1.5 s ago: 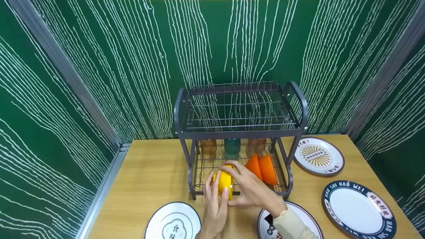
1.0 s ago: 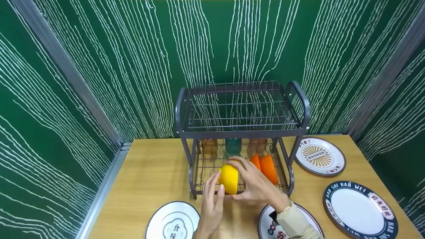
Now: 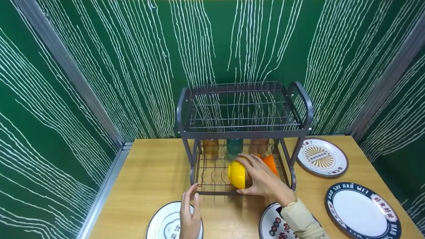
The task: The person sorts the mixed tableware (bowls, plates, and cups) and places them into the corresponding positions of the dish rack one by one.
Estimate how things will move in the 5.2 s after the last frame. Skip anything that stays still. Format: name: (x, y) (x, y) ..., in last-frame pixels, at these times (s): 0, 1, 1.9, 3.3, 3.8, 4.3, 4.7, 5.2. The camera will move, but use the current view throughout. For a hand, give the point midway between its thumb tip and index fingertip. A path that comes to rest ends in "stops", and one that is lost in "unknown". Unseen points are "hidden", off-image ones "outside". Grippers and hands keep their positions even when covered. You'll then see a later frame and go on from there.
yellow bowl: (237, 175) (239, 172) (245, 171) stops
white plate with flower outline and black characters: (174, 228) (174, 228) (174, 228) hidden hidden (185, 229) (196, 224) (212, 217)
left hand: (205, 187) (170, 201) (157, 213) unknown
right hand: (244, 174) (246, 172) (252, 169) (247, 172) (246, 176) (243, 184) (242, 194) (244, 201)

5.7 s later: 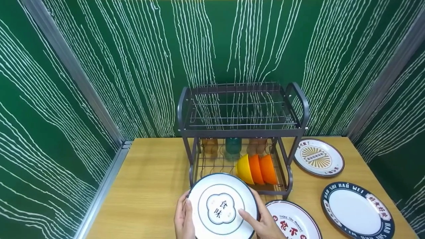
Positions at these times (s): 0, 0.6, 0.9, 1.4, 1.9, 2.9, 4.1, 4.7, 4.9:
white plate with flower outline and black characters: (222, 208) (232, 201) (238, 195) (249, 183) (259, 170) (293, 126) (311, 78) (304, 77) (298, 77)
left hand: (198, 193) (207, 183) (212, 177) (203, 162) (200, 151) (204, 152) stops
right hand: (251, 194) (264, 188) (271, 183) (285, 174) (299, 163) (335, 128) (348, 82) (333, 76) (325, 74)

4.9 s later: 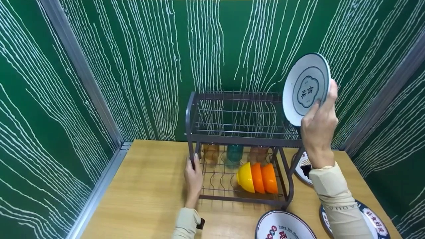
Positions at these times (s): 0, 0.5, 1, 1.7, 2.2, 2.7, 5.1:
white plate with flower outline and black characters: (307, 90) (296, 92) stops
right hand: (333, 89) (317, 86) (316, 87) (310, 93) (317, 112) (330, 146) (316, 232)

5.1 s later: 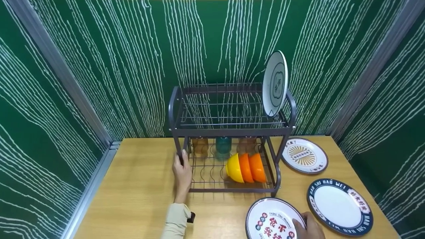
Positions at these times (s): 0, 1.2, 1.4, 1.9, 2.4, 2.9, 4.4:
white plate with red characters: (275, 226) (273, 227) (272, 227) (270, 222) (268, 220) (270, 216) (258, 162)
left hand: (195, 153) (214, 176) (232, 184) (273, 226) outside outside (264, 185)
right hand: (305, 216) (304, 207) (303, 205) (301, 200) (300, 196) (307, 187) (317, 187)

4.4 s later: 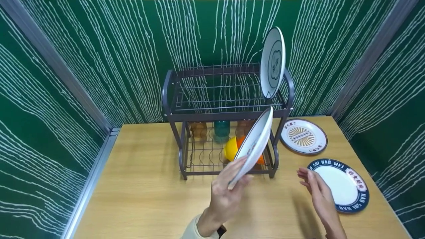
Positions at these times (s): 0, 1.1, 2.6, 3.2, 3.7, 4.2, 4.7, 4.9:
white plate with red characters: (253, 145) (248, 83) (262, 59) (267, 53) (264, 57) stops
left hand: (259, 169) (253, 104) (275, 70) (290, 64) (290, 68) (290, 63) (287, 64) (286, 63)
right hand: (314, 167) (350, 178) (362, 190) (368, 200) stops

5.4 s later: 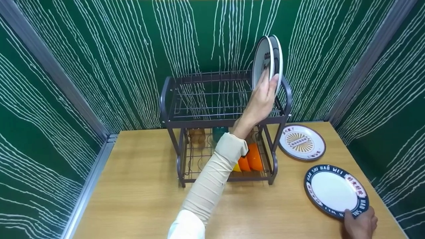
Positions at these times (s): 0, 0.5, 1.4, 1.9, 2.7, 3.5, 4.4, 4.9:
plate with dark blue lettered rim: (336, 192) (336, 192) (335, 193) (328, 191) (314, 189) (294, 192) (277, 193) (276, 191)
left hand: (283, 68) (283, 70) (265, 92) (259, 118) (265, 156) (289, 198) (287, 218) (284, 212)
right hand: (368, 209) (367, 210) (377, 205) unknown

